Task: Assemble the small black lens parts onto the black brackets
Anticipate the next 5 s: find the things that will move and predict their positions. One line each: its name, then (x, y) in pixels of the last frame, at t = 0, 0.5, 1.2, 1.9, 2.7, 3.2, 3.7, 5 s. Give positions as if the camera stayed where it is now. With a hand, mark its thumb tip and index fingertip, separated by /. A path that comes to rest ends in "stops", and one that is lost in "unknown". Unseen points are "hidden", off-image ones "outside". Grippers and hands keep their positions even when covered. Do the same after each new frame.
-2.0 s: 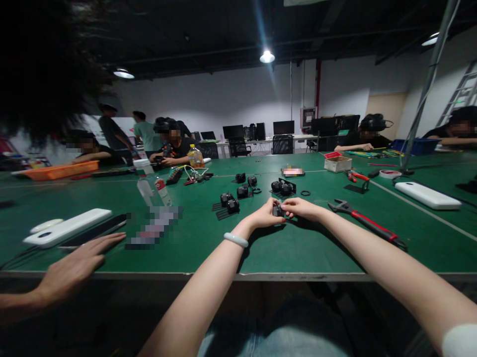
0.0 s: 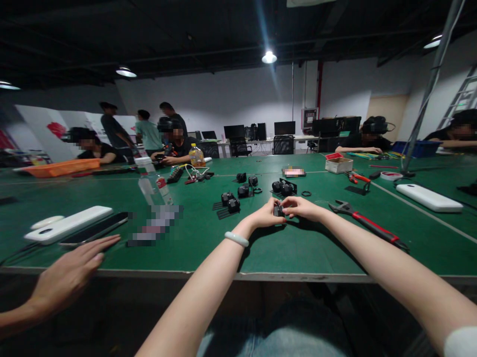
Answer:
right hand: (285, 212)/(280, 208) (284, 210)/(280, 209) (284, 207)/(283, 213) (283, 202)/(284, 209) (287, 217)/(282, 205) (286, 217)/(282, 206) (286, 215)/(280, 205) (284, 210)/(279, 208)

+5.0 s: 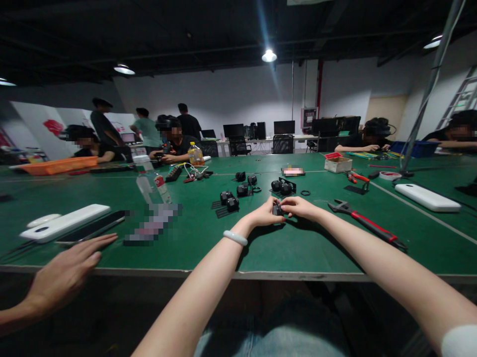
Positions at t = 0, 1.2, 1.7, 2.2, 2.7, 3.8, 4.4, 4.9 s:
right hand: (283, 209)/(278, 207) (286, 218)/(280, 203) (285, 219)/(280, 205) (284, 216)/(279, 206) (283, 216)/(279, 206) (284, 216)/(279, 206) (283, 216)/(280, 207) (283, 212)/(279, 209)

